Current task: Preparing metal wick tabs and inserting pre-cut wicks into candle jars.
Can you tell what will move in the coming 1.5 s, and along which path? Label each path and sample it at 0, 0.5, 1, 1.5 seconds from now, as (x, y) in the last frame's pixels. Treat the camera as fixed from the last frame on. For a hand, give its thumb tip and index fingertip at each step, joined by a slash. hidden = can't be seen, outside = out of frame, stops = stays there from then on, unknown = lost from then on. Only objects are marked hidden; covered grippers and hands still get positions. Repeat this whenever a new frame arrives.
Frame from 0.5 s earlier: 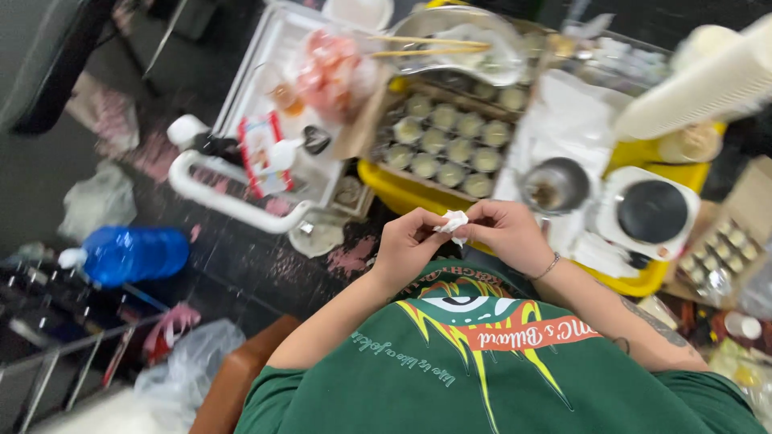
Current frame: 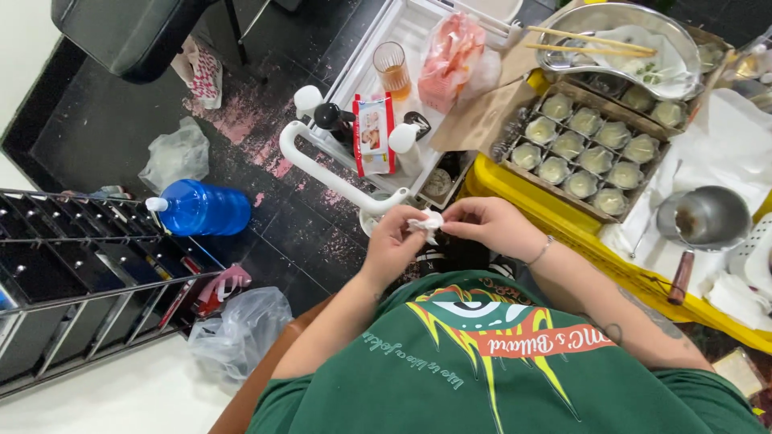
crumpled white tissue: (428, 222) (371, 242) hidden hidden
left hand: (425, 233)/(424, 220) (373, 252)/(370, 244) (364, 242)/(369, 237) (383, 234)/(382, 234)
right hand: (447, 230)/(444, 226) (388, 246)/(379, 244) (353, 260)/(337, 247) (398, 239)/(387, 235)

